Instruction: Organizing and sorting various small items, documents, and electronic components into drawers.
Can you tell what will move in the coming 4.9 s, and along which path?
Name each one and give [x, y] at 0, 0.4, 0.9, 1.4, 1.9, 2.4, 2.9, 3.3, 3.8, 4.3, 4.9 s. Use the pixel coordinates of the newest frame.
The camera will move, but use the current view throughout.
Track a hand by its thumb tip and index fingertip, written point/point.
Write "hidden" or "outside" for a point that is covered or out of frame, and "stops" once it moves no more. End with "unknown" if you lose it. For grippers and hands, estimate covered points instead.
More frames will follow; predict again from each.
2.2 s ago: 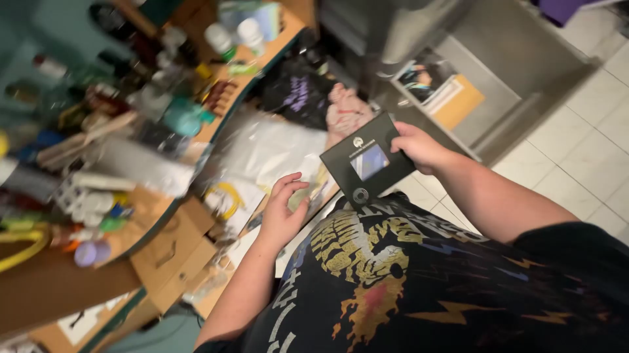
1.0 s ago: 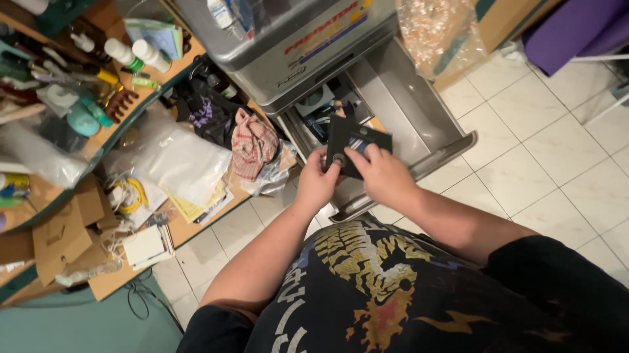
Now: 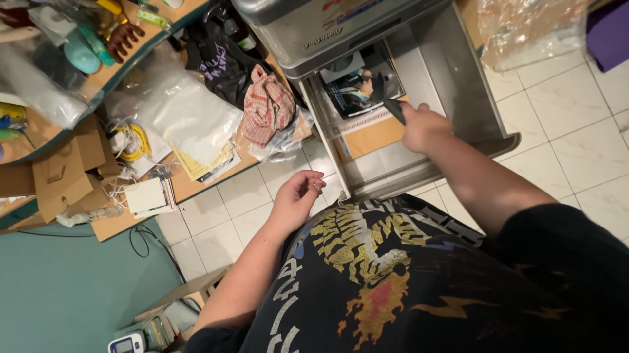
black square package with blue window: [396, 110] [428, 132] [415, 141] [417, 133] [431, 140] stops
yellow printed booklet: [200, 163] [200, 163] [200, 163] [200, 163] [200, 163] [200, 163] [200, 163] [219, 195] [220, 194] [230, 193] [237, 187]
left hand: [317, 187]/[321, 178] [320, 186]/[326, 177] [312, 192]/[317, 182] [306, 203]/[309, 194] [290, 219]/[294, 208] [216, 236]/[214, 226] [209, 214]/[203, 204] [212, 196]/[209, 190] [215, 195]/[211, 194] [220, 188]/[218, 189] [230, 184]/[208, 177]
right hand: [411, 133]/[404, 102] [415, 152]/[414, 111] [400, 170]/[403, 115] [394, 150]/[411, 99] [353, 171]/[356, 161] [241, 237]/[237, 225] [248, 220]/[241, 200] [249, 224]/[235, 196] [246, 220]/[236, 191] [245, 222]/[234, 193] [247, 224]/[241, 201]

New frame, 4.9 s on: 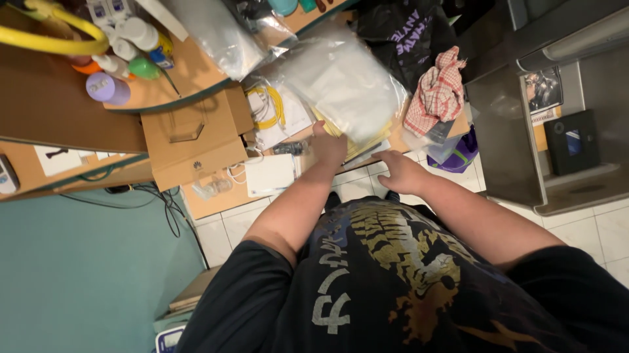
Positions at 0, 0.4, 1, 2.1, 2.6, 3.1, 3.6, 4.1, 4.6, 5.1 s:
yellow printed booklet: [352, 140] [350, 134] [317, 121] [524, 139] outside [534, 32] [510, 33] [511, 38] [569, 51] [569, 51]
left hand: [344, 135]/[321, 121] [345, 129]/[335, 126] [304, 122]/[294, 122] [451, 158]/[434, 134] [539, 133]/[520, 103] [506, 136]/[507, 117] [472, 149]/[472, 133] [469, 153]/[474, 139] [375, 158]/[379, 145] [356, 145]/[356, 128]
right hand: [379, 179]/[374, 154] [375, 175]/[369, 154] [378, 171]/[374, 158] [506, 155]/[501, 116] [600, 122]/[587, 95] [526, 55]/[522, 29] [486, 61]/[502, 31] [487, 79]/[487, 66] [527, 106]/[523, 98] [384, 162]/[375, 148]

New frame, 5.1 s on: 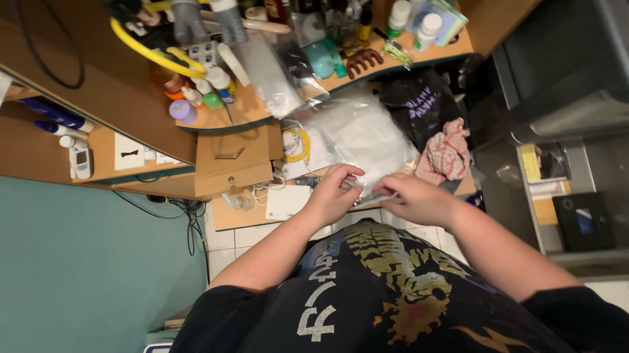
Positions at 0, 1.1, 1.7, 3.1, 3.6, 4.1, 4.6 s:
stack of clear plastic sleeves: [364, 139] [380, 126] [383, 145] [382, 153] [381, 153] [386, 157] [386, 157]
left hand: [361, 189]/[362, 175] [365, 150]/[353, 144] [348, 147]/[349, 147] [356, 159]/[352, 144] [357, 166]/[358, 153] [363, 159]/[364, 158] [358, 153]/[361, 152]
right hand: [383, 207]/[376, 194] [401, 129]/[411, 121] [411, 155]/[405, 148] [416, 148]/[404, 148] [403, 154]/[403, 155] [400, 142]/[401, 145] [403, 143]/[402, 137]

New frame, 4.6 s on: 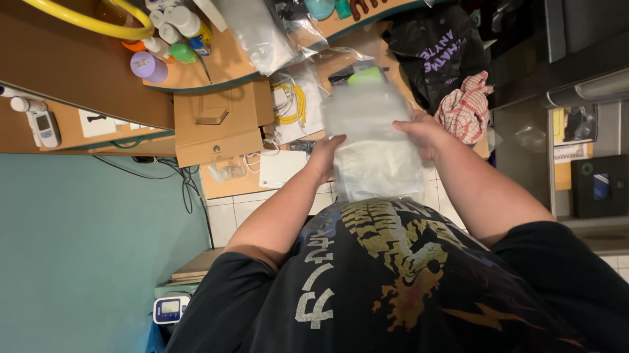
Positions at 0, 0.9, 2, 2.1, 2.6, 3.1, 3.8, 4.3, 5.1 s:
stack of clear plastic sleeves: [374, 142] [375, 121] [541, 158] [561, 157] [607, 133] [617, 123] outside outside outside
left hand: [343, 136]/[347, 133] [353, 152]/[353, 136] [494, 174]/[500, 157] [504, 173]/[506, 166] [537, 175]/[546, 144] [575, 145]/[579, 127] [564, 154]/[577, 141] [594, 168]/[597, 140] [572, 172]/[572, 152]
right hand: [393, 124]/[395, 116] [402, 138]/[415, 103] [593, 163]/[598, 148] [615, 165]/[620, 152] outside outside outside outside outside

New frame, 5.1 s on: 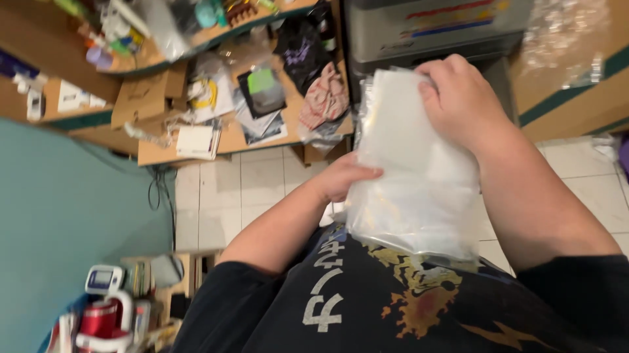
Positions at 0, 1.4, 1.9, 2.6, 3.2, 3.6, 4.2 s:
stack of clear plastic sleeves: [418, 167] [387, 158] [393, 159] [382, 178] [378, 176] [393, 169] [402, 189]
left hand: [378, 173]/[390, 158] [358, 147]/[350, 111] [357, 140]/[364, 127] [342, 147]/[355, 127] [330, 121]/[366, 124] [344, 125]/[359, 124] [382, 164]/[389, 150]
right hand: [421, 85]/[419, 72] [417, 139]/[418, 115] [412, 141]/[410, 118] [409, 155]/[407, 142] [404, 157]/[406, 135] [423, 153]/[426, 133] [436, 172]/[447, 150]

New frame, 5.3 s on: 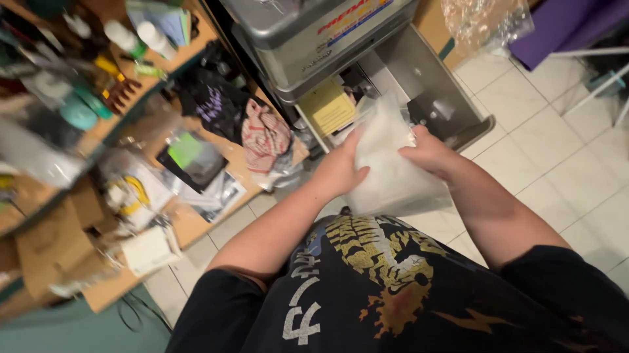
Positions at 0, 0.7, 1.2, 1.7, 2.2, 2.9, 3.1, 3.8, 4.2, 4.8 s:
stack of clear plastic sleeves: [391, 162] [376, 139] [357, 123] [341, 122] [334, 121] [336, 120] [332, 112] stops
bagged black and green pouch: [193, 160] [193, 160] [193, 160] [193, 160] [193, 160] [193, 160] [193, 160] [193, 160] [193, 160] [204, 153]
left hand: [368, 172]/[360, 122] [354, 162]/[336, 150] [341, 161]/[320, 151] [351, 162]/[348, 128] [339, 140]/[332, 119] [361, 153]/[344, 131] [364, 166]/[347, 138] [275, 231]/[255, 207] [211, 252]/[196, 234] [203, 215]/[190, 202]
right hand: [400, 150]/[406, 135] [395, 124]/[396, 106] [372, 105]/[373, 87] [343, 101]/[352, 81] [365, 133]/[361, 110] [370, 124]/[371, 104] [363, 141]/[353, 123] [276, 209]/[265, 204] [246, 201]/[239, 193] [240, 163]/[231, 139]

